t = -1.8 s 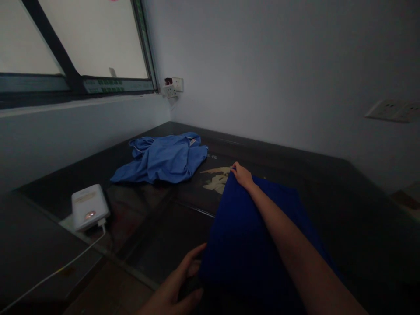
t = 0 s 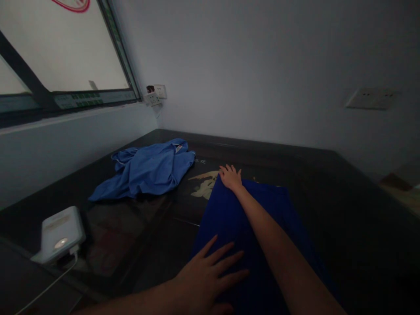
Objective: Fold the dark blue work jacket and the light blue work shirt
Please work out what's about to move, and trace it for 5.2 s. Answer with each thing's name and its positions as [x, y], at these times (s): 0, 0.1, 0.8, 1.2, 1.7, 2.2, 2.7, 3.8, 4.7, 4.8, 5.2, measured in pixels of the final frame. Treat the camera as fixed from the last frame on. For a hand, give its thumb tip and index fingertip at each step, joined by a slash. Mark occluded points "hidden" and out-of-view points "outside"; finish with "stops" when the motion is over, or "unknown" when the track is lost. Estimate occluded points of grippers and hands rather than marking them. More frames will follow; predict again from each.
dark blue work jacket: [251, 223] [251, 223] [251, 223] [251, 223] [248, 231] [249, 237] [252, 243] [256, 255] [258, 265] stops
left hand: outside/[252, 275] outside/[252, 275] [240, 291]/[249, 260] [190, 268]/[185, 252] [195, 291]/[186, 279] [194, 299]/[187, 286] [195, 301]/[178, 295] [192, 283]/[183, 288] [206, 287]/[205, 256] [237, 308]/[244, 283] outside/[263, 282]
right hand: [220, 172]/[221, 167] [220, 171]/[221, 166] [279, 193]/[270, 190] outside outside outside outside outside outside outside [338, 299]/outside

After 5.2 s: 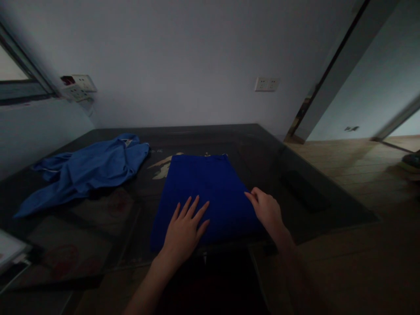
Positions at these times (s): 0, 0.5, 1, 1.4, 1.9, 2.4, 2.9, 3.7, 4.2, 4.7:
left hand: [206, 221]/[209, 203] [219, 221]/[224, 207] [256, 240]/[259, 216] [257, 241]/[259, 217] [256, 239]/[256, 215] [199, 213]/[201, 198] [199, 215]/[202, 199] [202, 223]/[205, 204] [202, 223]/[206, 205] [188, 210]/[193, 199]
right hand: [247, 193]/[251, 201] [249, 182]/[248, 181] [221, 177]/[221, 168] [229, 160]/[230, 161] [226, 158]/[229, 157] [225, 154]/[222, 151] [208, 164]/[213, 158] [174, 166]/[179, 158] [175, 165]/[176, 159] [187, 153]/[186, 148]

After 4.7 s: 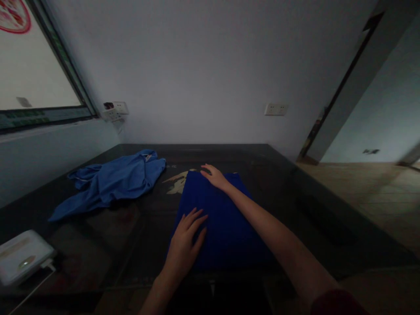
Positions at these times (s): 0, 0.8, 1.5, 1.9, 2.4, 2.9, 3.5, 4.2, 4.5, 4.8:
dark blue work jacket: [218, 210] [218, 210] [218, 210] [218, 210] [218, 210] [218, 210] [217, 212] [220, 209] [231, 198] [245, 184]
left hand: [203, 229]/[208, 217] [199, 244]/[202, 227] [208, 220]/[211, 206] [203, 215]/[207, 206] [200, 199]/[202, 191] [190, 192]/[192, 186] [192, 178]/[190, 182] [193, 173]/[192, 174] [201, 168]/[202, 169] [214, 162]/[214, 162]
right hand: [203, 171]/[201, 166] [249, 239]/[253, 221] [235, 221]/[232, 206] [238, 219]/[235, 205] [233, 198]/[233, 189] [256, 193]/[256, 188] [259, 237]/[268, 239] [264, 222]/[259, 215] [273, 202]/[269, 187] [284, 184]/[279, 173]

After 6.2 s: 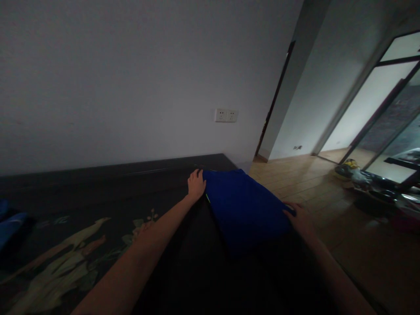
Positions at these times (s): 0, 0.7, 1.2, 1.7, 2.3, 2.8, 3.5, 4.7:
light blue work shirt: [8, 226] [8, 226] [8, 226] [8, 226] outside outside outside outside
left hand: [206, 181]/[205, 172] [241, 227]/[241, 211] [228, 239]/[230, 221] outside unknown
right hand: [284, 207]/[283, 202] [253, 212]/[254, 201] [233, 213]/[232, 201] [137, 286]/[130, 278] outside outside [163, 280]/[161, 272] [166, 248]/[165, 222]

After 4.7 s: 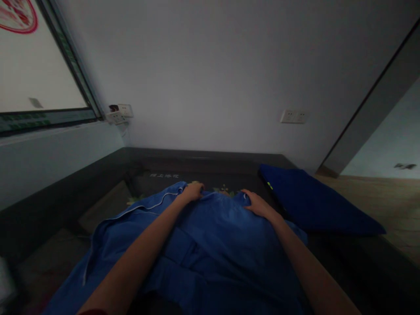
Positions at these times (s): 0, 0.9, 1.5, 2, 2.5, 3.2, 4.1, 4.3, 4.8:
light blue work shirt: [200, 249] [207, 240] [204, 248] [192, 247] [199, 242] [195, 248] stops
left hand: [204, 197]/[205, 192] [180, 164]/[182, 163] [184, 188]/[185, 178] [173, 191]/[177, 186] [179, 171]/[184, 169] [174, 170]/[175, 166] [171, 182]/[170, 183] [170, 169]/[170, 168] [167, 165]/[169, 164]
right hand: [243, 208]/[240, 192] [291, 172]/[297, 173] [280, 181]/[282, 178] [230, 189]/[227, 182] [244, 183]/[244, 181] [259, 202]/[259, 205] [262, 191]/[259, 188] [262, 199]/[265, 201] [260, 190]/[261, 187]

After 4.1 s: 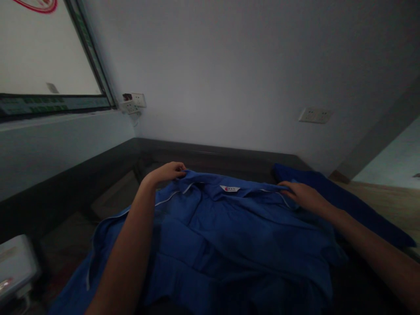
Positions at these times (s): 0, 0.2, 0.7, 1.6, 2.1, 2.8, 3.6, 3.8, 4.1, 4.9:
light blue work shirt: [210, 245] [211, 246] [213, 245] [218, 232] [217, 223] [209, 225] [208, 224] [207, 224] [208, 225] [214, 225]
left hand: [188, 175]/[186, 176] [189, 161]/[188, 160] [185, 157]/[186, 156] [189, 167]/[187, 168] [191, 156]/[190, 155] [233, 195]/[236, 187] [249, 207]/[251, 195] stops
right hand: [282, 191]/[277, 188] [282, 200]/[284, 202] [282, 191]/[281, 188] [272, 176]/[268, 174] [262, 167]/[258, 165] [287, 180]/[281, 175] [277, 194]/[275, 189] [284, 196]/[284, 187] [330, 204]/[329, 200] unknown

